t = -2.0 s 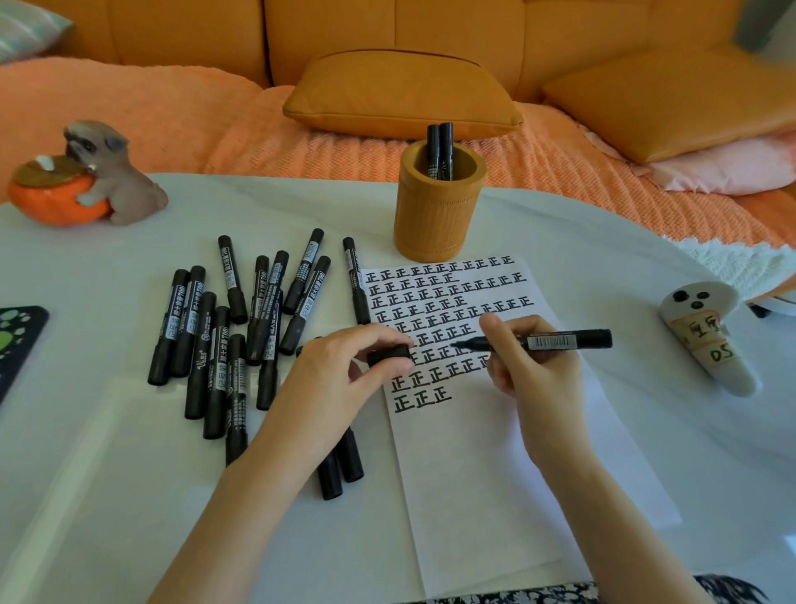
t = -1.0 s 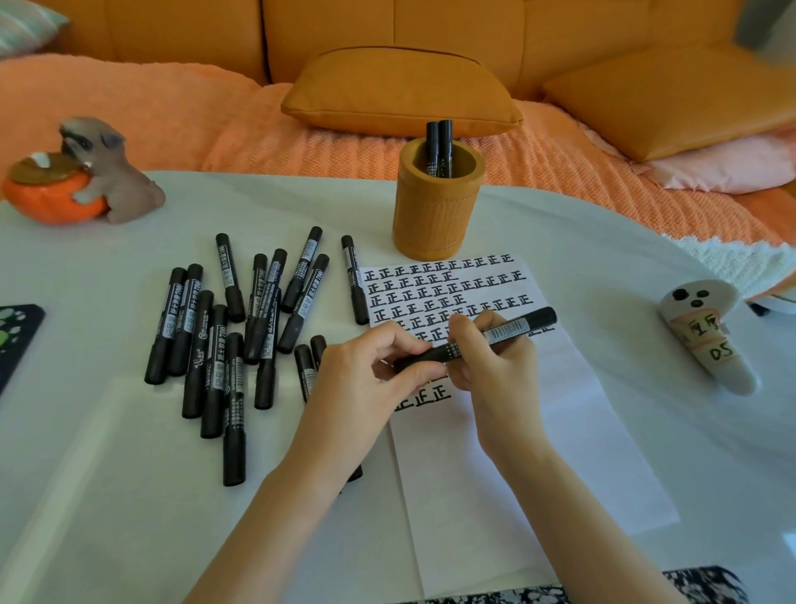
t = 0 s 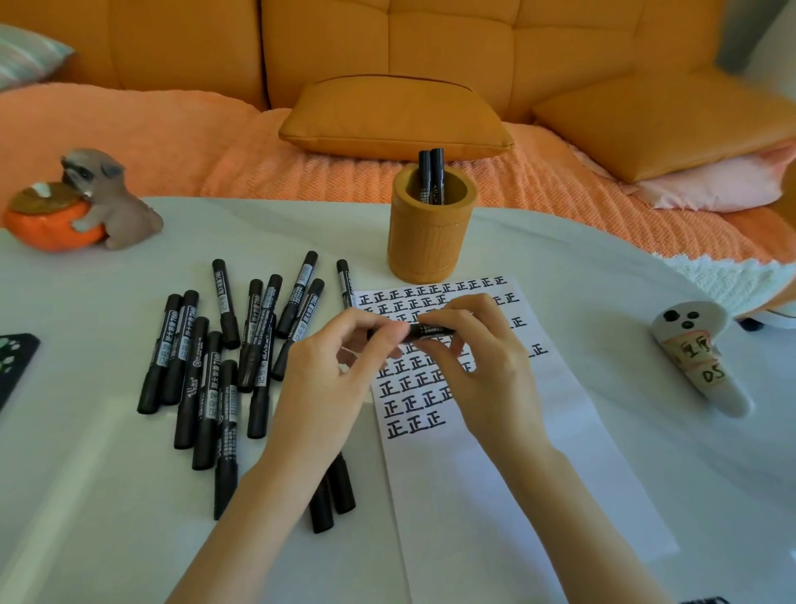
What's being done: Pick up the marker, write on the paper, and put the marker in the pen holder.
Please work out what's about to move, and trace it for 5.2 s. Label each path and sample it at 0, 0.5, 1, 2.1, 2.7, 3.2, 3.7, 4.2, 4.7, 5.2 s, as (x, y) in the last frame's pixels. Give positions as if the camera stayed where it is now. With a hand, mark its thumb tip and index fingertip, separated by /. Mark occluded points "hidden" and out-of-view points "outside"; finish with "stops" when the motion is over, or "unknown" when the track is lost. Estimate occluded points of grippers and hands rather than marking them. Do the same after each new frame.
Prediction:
black marker: (417, 331) (477, 149) (435, 167) (416, 176) stops
black marker: (347, 290) (347, 290) (347, 290) (354, 287) (432, 331) (440, 327) (450, 334) (518, 363) (519, 379) (514, 380)
left hand: (409, 321)/(404, 332) (361, 329)/(354, 315) (366, 334)/(353, 308) (330, 318)/(330, 301) (426, 355)/(427, 334) (423, 344)/(428, 351) (443, 350)/(440, 346) (403, 373)/(401, 339) (404, 397)/(405, 372) (406, 397)/(403, 372)
right hand: (425, 334)/(425, 319) (465, 150)/(472, 145) (430, 177)/(441, 162) (423, 325)/(413, 327) (415, 319)/(422, 324) (418, 322)/(420, 329) (431, 320)/(439, 336) (484, 344)/(469, 360) (473, 358)/(489, 397) (467, 362)/(477, 396)

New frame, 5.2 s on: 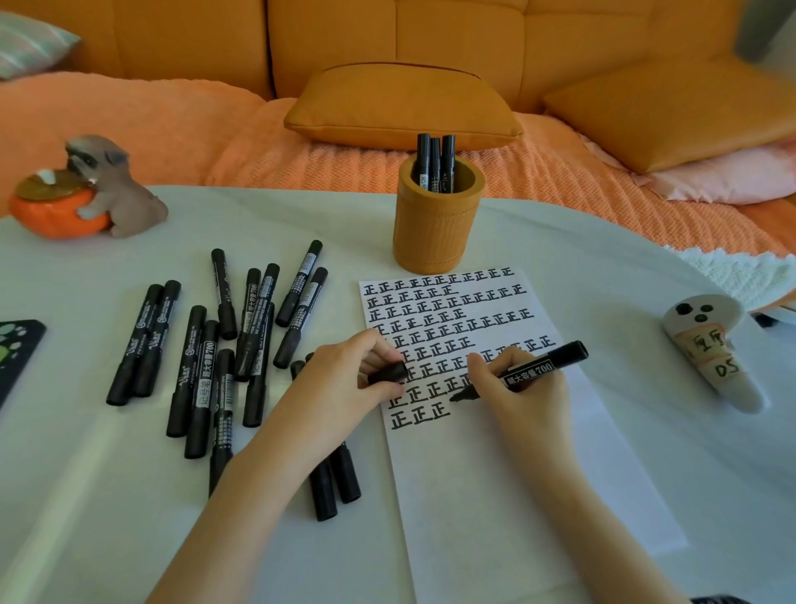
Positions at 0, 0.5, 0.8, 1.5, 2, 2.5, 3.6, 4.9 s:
black marker: (521, 372) (525, 370) (522, 372) (528, 371) (530, 372) (520, 375) (527, 373) (510, 347)
left hand: (410, 388)/(408, 363) (409, 388)/(408, 363) (410, 386)/(409, 364) (409, 386)/(409, 363) (408, 385)/(410, 362) (408, 385)/(409, 362) (406, 385)/(409, 363) (432, 377)/(423, 349)
right hand: (473, 353)/(483, 388) (481, 355)/(499, 391) (478, 355)/(493, 392) (482, 364)/(498, 393) (485, 362)/(500, 395) (474, 364)/(494, 395) (480, 371)/(506, 394) (485, 315)/(494, 356)

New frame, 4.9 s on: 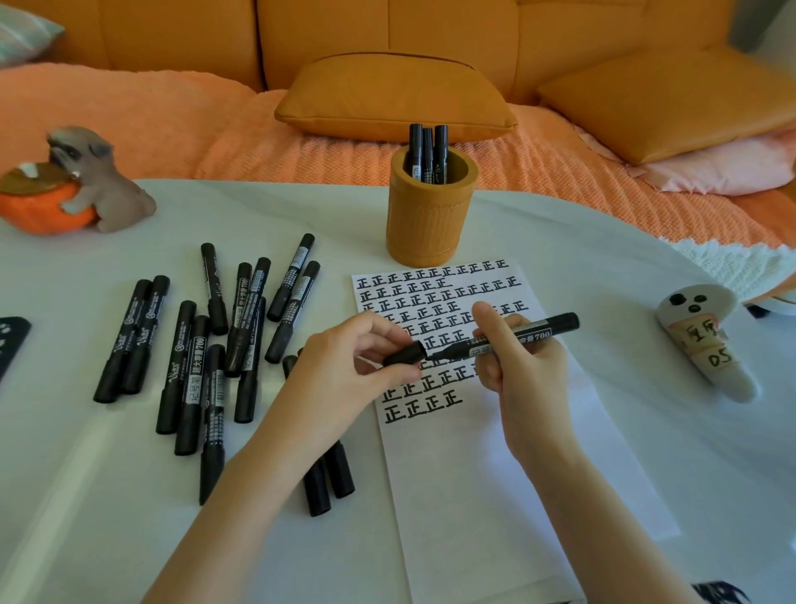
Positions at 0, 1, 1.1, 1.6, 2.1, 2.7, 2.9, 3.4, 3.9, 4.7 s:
black marker: (504, 339) (478, 330) (475, 332) (442, 315) (416, 331) (484, 122) (466, 98) (433, 144) stops
black marker: (294, 311) (294, 311) (294, 311) (294, 311) (294, 311) (294, 311) (294, 311) (305, 278) (321, 295) (432, 306)
left hand: (426, 371)/(416, 342) (432, 366)/(429, 343) (433, 366)/(429, 344) (405, 333)/(405, 322) (404, 313)/(406, 314) (330, 306)/(337, 293) (314, 316)/(320, 297) (303, 325)/(313, 299) (316, 317)/(316, 290) (418, 331)/(420, 334)
right hand: (478, 307)/(487, 348) (456, 310)/(467, 332) (452, 311)/(465, 333) (477, 281)/(455, 359) (414, 342)/(420, 320) (469, 128)/(479, 120) (457, 96)/(463, 92) (451, 155)/(454, 164) (466, 248)/(452, 250) (443, 288)/(431, 314)

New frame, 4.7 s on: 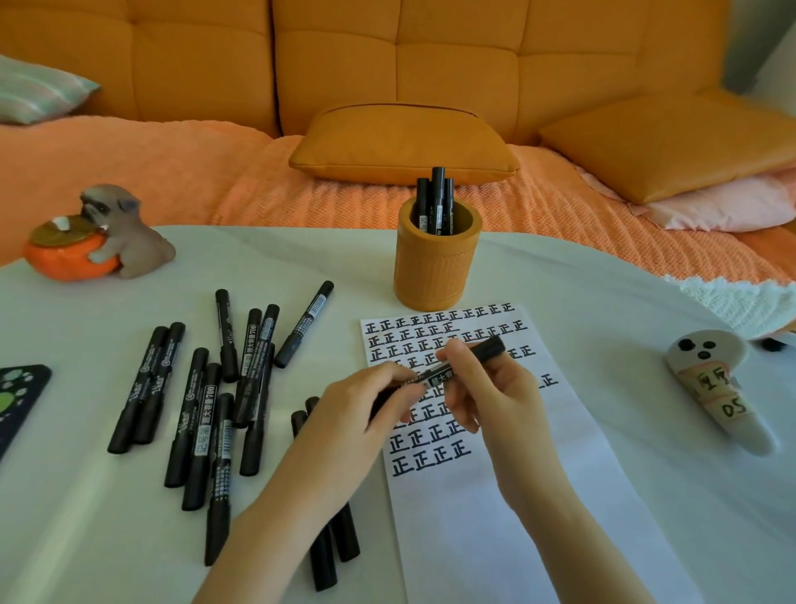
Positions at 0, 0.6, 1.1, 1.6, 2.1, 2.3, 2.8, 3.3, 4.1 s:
black marker: (439, 372) (446, 387) (482, 396) (547, 409) (547, 417) stops
left hand: (426, 385)/(427, 387) (439, 393)/(443, 405) (452, 405)/(443, 393) (419, 419)/(410, 385) (418, 429)/(417, 409) stops
right hand: (450, 342)/(438, 366) (455, 349)/(445, 373) (461, 365)/(472, 372) (484, 380)/(516, 416) (501, 393)/(519, 427) (497, 395)/(518, 428) (503, 393)/(521, 427) (499, 395)/(518, 432) (503, 409)/(523, 434)

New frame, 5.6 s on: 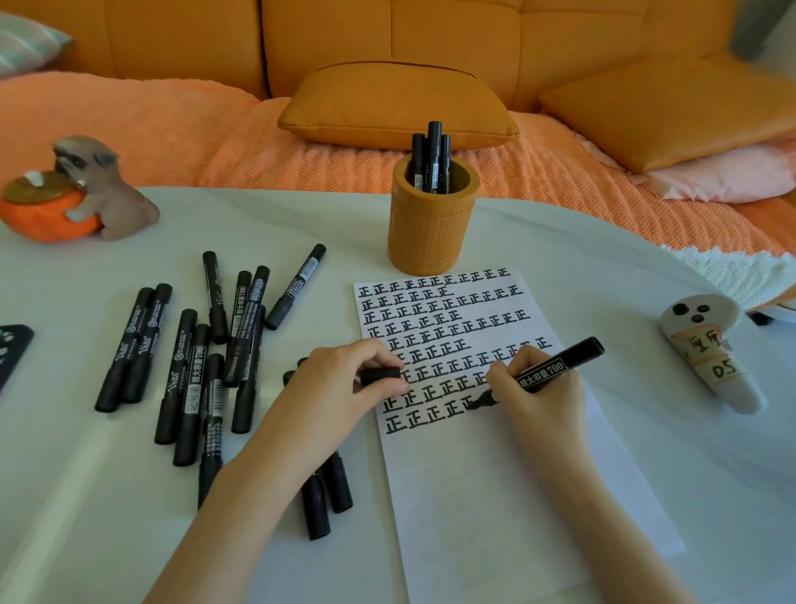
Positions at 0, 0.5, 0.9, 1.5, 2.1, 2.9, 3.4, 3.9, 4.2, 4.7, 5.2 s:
black marker: (536, 374) (533, 375) (543, 370) (556, 357) (505, 352) (473, 352) (437, 322) (416, 290) (468, 134) (427, 148) hidden
left hand: (411, 385)/(409, 367) (411, 386)/(409, 368) (411, 384)/(409, 369) (418, 371)/(420, 358) (433, 382)/(418, 361) (446, 372)/(427, 366) (413, 333)/(408, 328) (388, 304)/(393, 318) (366, 308)/(379, 321) (345, 309)/(360, 317) (328, 306)/(345, 313)
right hand: (491, 370)/(516, 394) (488, 370)/(513, 393) (500, 370)/(523, 390) (504, 322)/(522, 363) (479, 320)/(506, 360) (453, 334)/(479, 359) (434, 312)/(437, 373) (419, 301)/(423, 286) (459, 127)/(471, 118) (429, 150)/(438, 92) (425, 175)/(443, 130)

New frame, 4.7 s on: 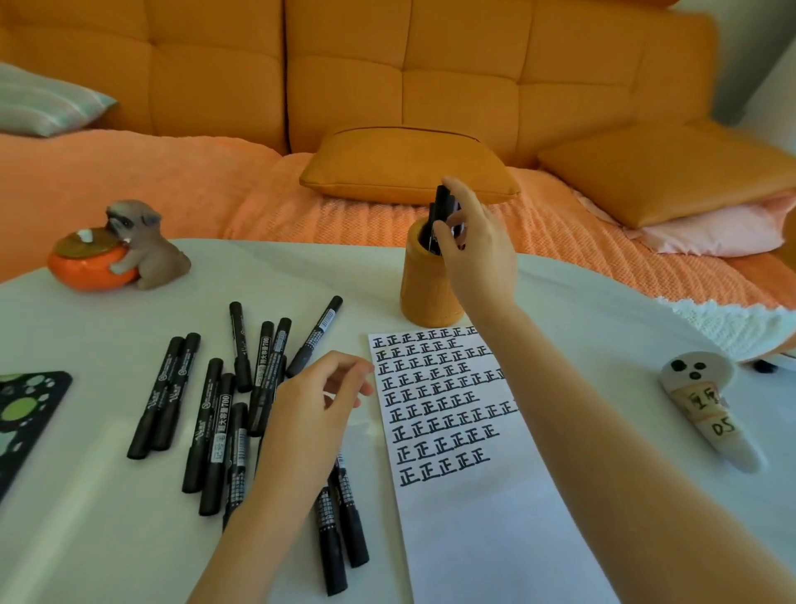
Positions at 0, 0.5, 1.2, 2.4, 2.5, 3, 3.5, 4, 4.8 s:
black marker: (348, 508) (348, 508) (357, 482) (448, 395) (449, 396) (453, 407) (566, 404) (565, 426) (561, 430)
left hand: (364, 364)/(377, 373) (348, 361)/(363, 368) (334, 365)/(351, 365) (422, 403)/(435, 399) (425, 400)/(438, 404) (441, 410)/(446, 415) (405, 411)/(414, 381) (404, 434)/(402, 410) (405, 440)/(408, 417)
right hand: (441, 219)/(449, 172) (438, 243)/(453, 204) (338, 457)/(365, 461) (427, 373)/(428, 403) (428, 373)/(426, 406) (439, 378)/(438, 407) (524, 377)/(532, 394) (511, 399)/(523, 435) (513, 403)/(522, 438)

